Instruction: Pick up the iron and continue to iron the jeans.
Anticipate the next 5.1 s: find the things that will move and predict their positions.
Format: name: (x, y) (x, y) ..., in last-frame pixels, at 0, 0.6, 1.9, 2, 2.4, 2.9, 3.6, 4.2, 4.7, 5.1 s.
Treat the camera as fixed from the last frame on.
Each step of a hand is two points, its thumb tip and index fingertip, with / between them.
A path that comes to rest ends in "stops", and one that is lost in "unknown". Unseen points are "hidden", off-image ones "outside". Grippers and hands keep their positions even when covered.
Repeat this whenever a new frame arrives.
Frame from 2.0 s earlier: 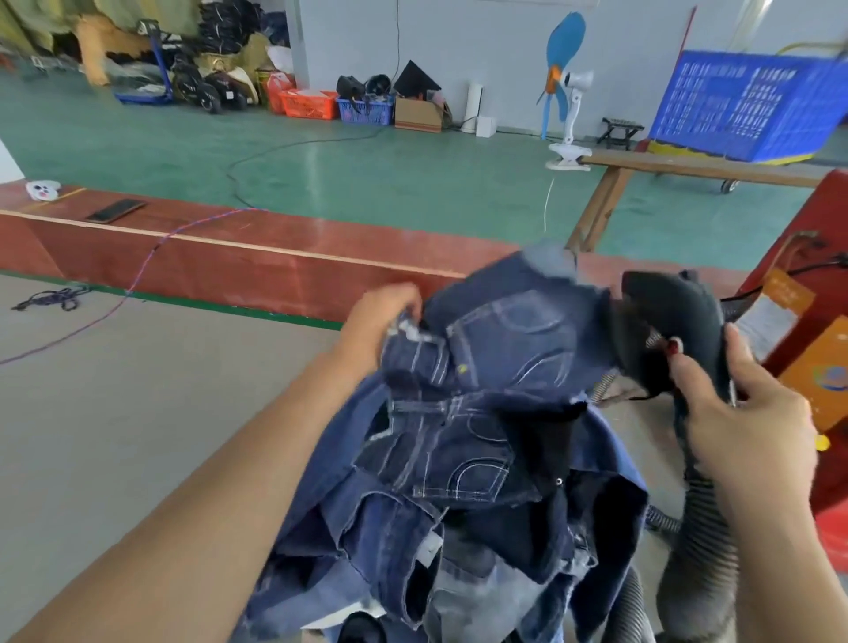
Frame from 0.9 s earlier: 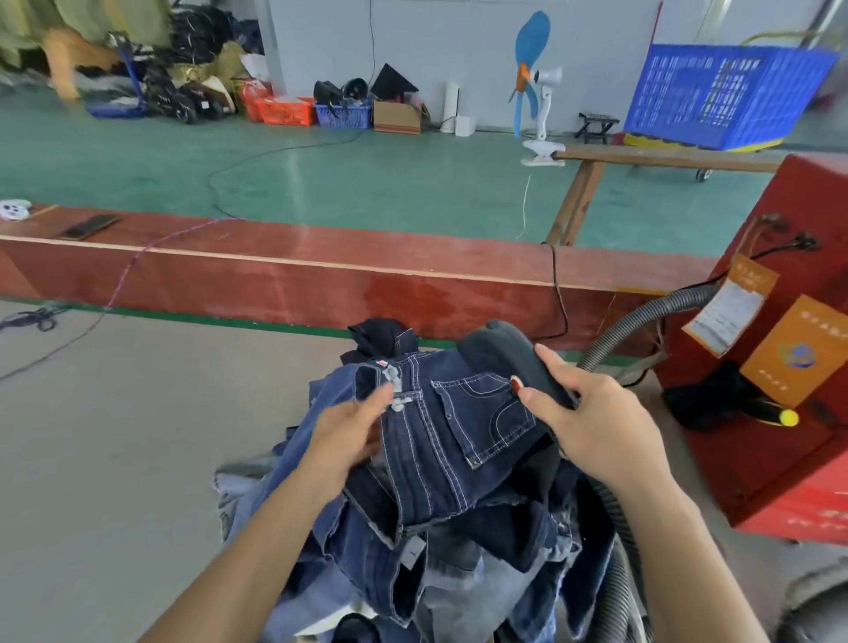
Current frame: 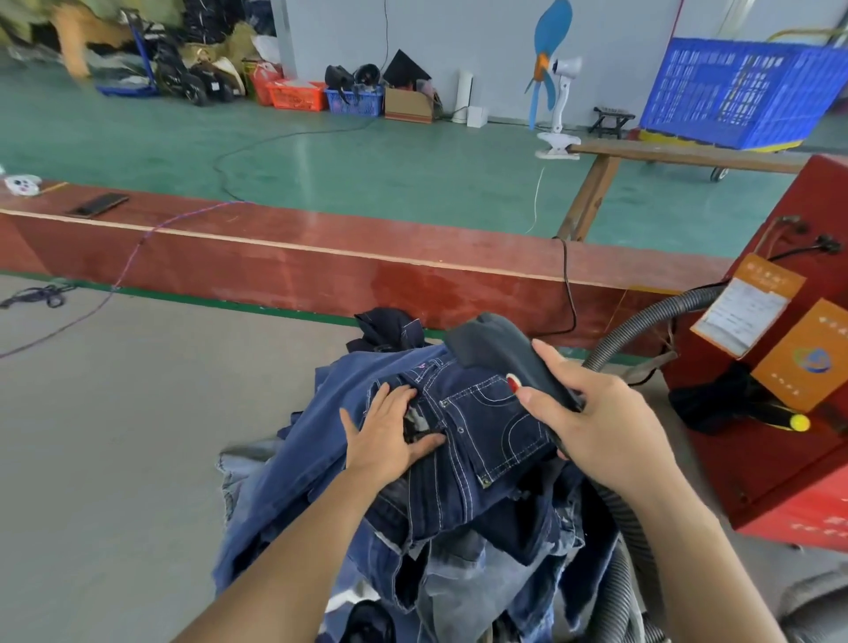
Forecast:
black handheld iron with hose: (506, 353) (449, 410) (431, 408) (428, 445) (420, 456) (422, 394) (431, 453) (432, 458) (430, 465) (401, 467)
dark denim shorts with white stitching: (470, 437) (451, 437) stops
left hand: (444, 429)/(414, 384) (447, 476)/(389, 393) (445, 483)/(369, 397) (444, 485)/(369, 397) (443, 486)/(368, 397) (444, 484)/(367, 400) (440, 501)/(387, 396) (440, 499)/(387, 396) (423, 504)/(373, 406) (431, 503)/(374, 403)
right hand: (518, 389)/(529, 336) (466, 439)/(464, 380) (452, 451)/(453, 391) (449, 482)/(443, 424) (435, 484)/(432, 419) (433, 439)/(439, 381) (451, 487)/(439, 425) (453, 497)/(440, 433) (455, 506)/(437, 447) (420, 493)/(402, 430)

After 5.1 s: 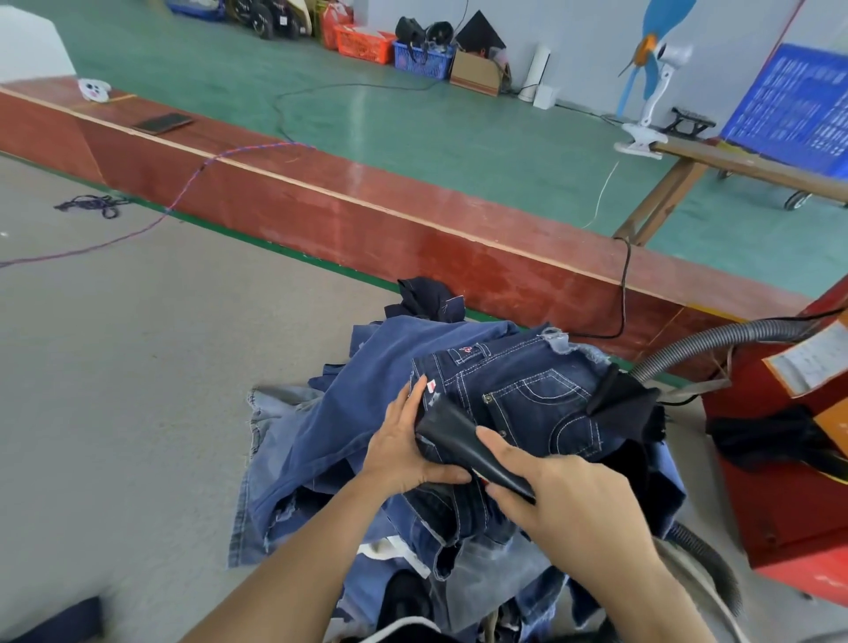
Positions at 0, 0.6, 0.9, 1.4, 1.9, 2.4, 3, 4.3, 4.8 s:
black handheld iron with hose: (466, 441) (482, 454) (461, 406) (479, 408) (689, 330) (702, 335) (694, 335) (726, 340) (713, 345)
dark denim shorts with white stitching: (514, 419) (514, 419) (514, 419) (514, 419) (530, 418) (523, 451) (524, 445) (451, 334) (448, 379)
left hand: (473, 481)/(427, 371) (466, 482)/(419, 374) (474, 481)/(431, 391) (476, 482)/(422, 378) (457, 344)/(448, 365) (494, 485)/(470, 448) (491, 458)/(490, 430) (400, 224)/(366, 226) (540, 432)/(498, 366)
right hand: (482, 470)/(473, 405) (499, 489)/(488, 422) (482, 463)/(480, 404) (495, 452)/(494, 390) (682, 372)/(719, 329) (691, 370)/(718, 330) (688, 370)/(717, 329) (719, 371)/(755, 337) (708, 374)/(739, 338)

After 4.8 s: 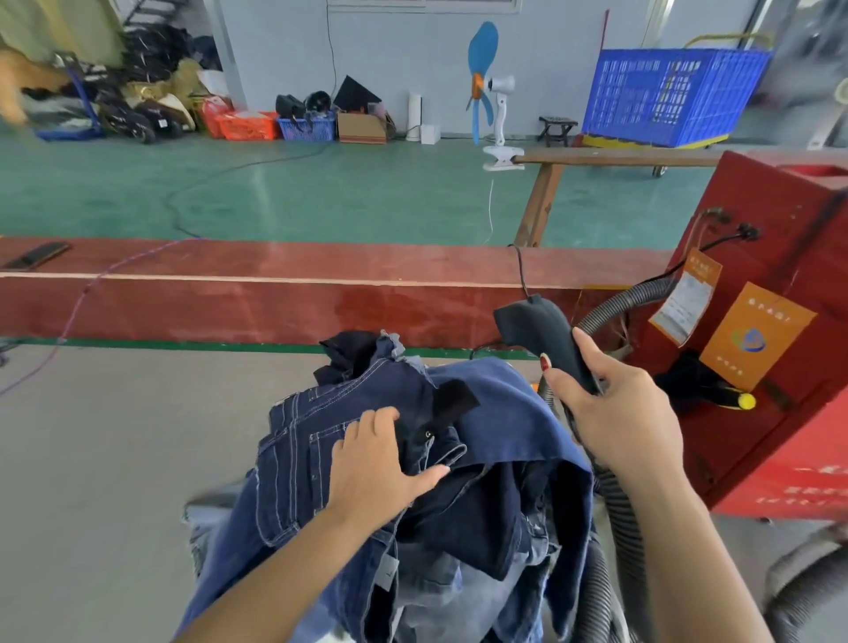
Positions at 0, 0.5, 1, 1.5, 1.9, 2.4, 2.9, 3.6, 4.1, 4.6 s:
black handheld iron with hose: (550, 338) (553, 343) (529, 348) (542, 352) (541, 351) (519, 370) (482, 456) (478, 425) (465, 456) (481, 464)
left hand: (445, 461)/(396, 408) (378, 470)/(385, 484) (446, 444)/(437, 408) (420, 423)/(405, 401) (418, 422)/(374, 396) (424, 453)/(434, 431) (423, 464)/(409, 428) (427, 469)/(412, 423) stops
right hand: (550, 366)/(570, 324) (553, 367)/(574, 329) (530, 376)/(550, 333) (550, 379)/(566, 335) (546, 380)/(562, 337) (525, 400)/(540, 354) (497, 499)/(502, 440) (488, 468)/(502, 411) (474, 492)/(483, 434) (496, 506)/(497, 448)

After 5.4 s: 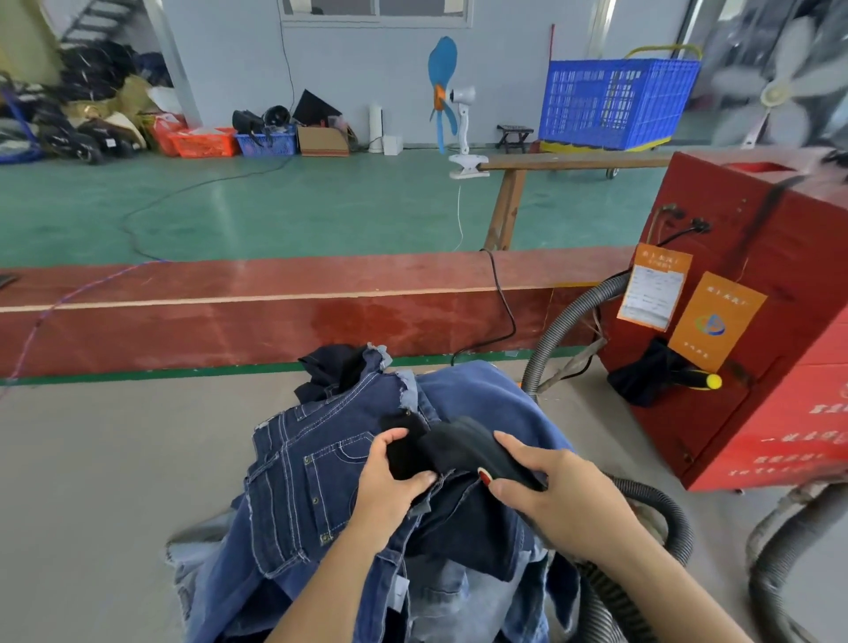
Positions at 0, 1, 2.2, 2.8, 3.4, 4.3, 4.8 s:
black handheld iron with hose: (474, 451) (485, 452) (477, 449) (464, 447) (461, 446) (455, 429) (457, 444)
left hand: (432, 476)/(411, 437) (432, 478)/(410, 434) (432, 477)/(410, 432) (432, 477)/(409, 431) (435, 478)/(409, 431) (425, 467)/(401, 424) (429, 467)/(395, 422)
right hand: (484, 477)/(486, 423) (495, 478)/(495, 426) (483, 471)/(486, 417) (473, 470)/(472, 416) (467, 467)/(466, 413) (459, 451)/(464, 402) (466, 468)/(468, 415)

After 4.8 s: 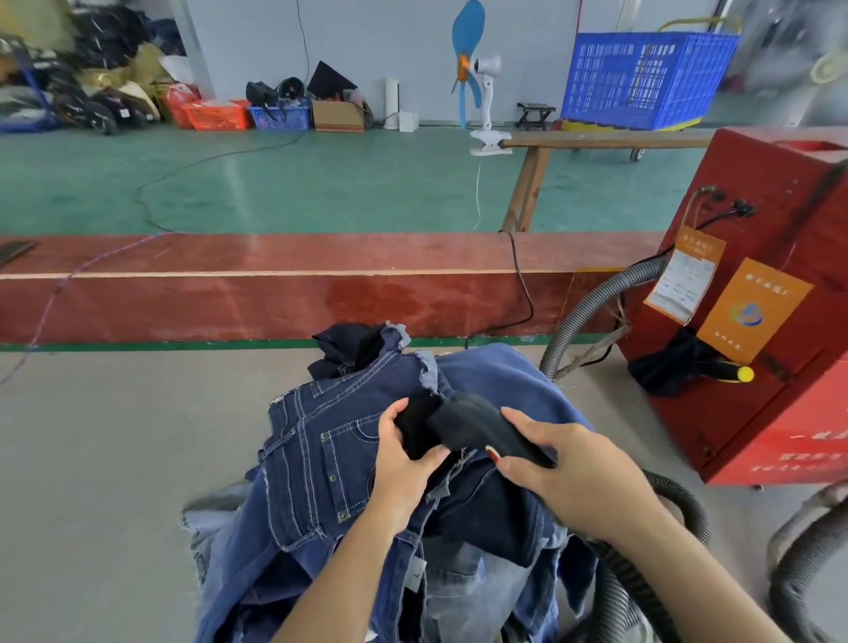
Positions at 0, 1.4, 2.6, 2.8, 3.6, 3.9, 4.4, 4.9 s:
black handheld iron with hose: (482, 427) (501, 364) (487, 370) (491, 424) (467, 405) (494, 375) (499, 339) (464, 392)
left hand: (447, 449)/(413, 402) (454, 494)/(444, 451) (455, 498)/(455, 464) (460, 512)/(457, 465) (457, 512)/(456, 466) (456, 514)/(455, 465) (460, 461)/(451, 460) (440, 439)/(371, 408)
right hand: (492, 452)/(494, 398) (505, 402)/(514, 350) (492, 402)/(500, 353) (503, 448)/(505, 397) (470, 421)/(471, 377) (500, 401)/(508, 350) (505, 365)/(519, 318) (474, 411)/(475, 365)

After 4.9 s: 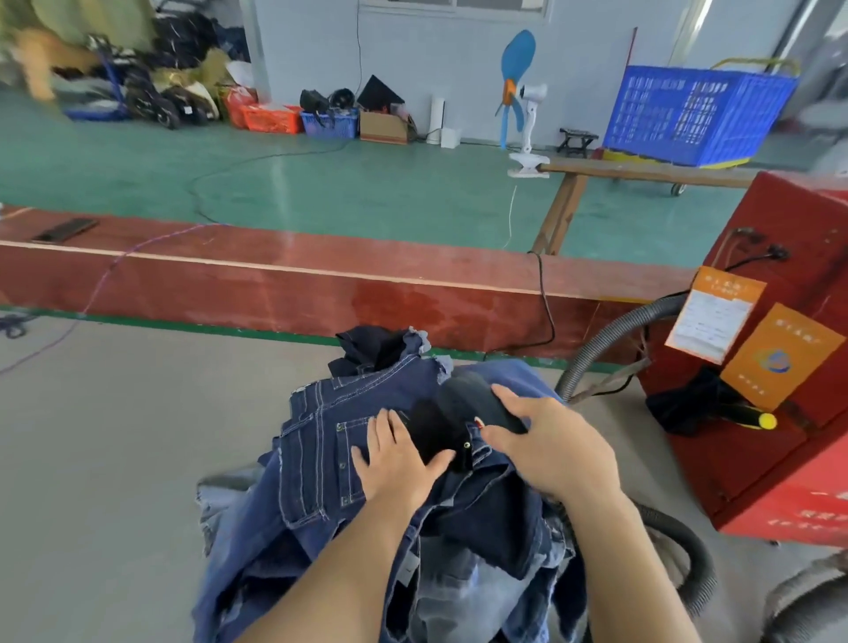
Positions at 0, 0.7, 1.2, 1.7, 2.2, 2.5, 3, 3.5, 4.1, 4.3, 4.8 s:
black handheld iron with hose: (477, 400) (524, 387) (466, 386) (459, 404) (480, 393) (450, 371) (482, 390) (474, 386) (493, 341) (488, 355) (439, 363)
left hand: (448, 445)/(386, 407) (474, 499)/(478, 422) (475, 531)/(493, 442) (480, 531)/(495, 448) (481, 532)/(495, 440) (480, 530)/(497, 441) (498, 507)/(445, 427) (489, 551)/(454, 434) (476, 549)/(456, 436) (477, 549)/(455, 435) (469, 549)/(456, 438)
right hand: (484, 420)/(490, 376) (534, 405)/(541, 357) (474, 399)/(475, 357) (467, 415)/(460, 376) (490, 411)/(485, 361) (457, 393)/(473, 368) (484, 402)/(507, 362) (477, 396)/(490, 354) (496, 361)/(512, 330) (495, 373)/(510, 340) (445, 381)/(458, 349)

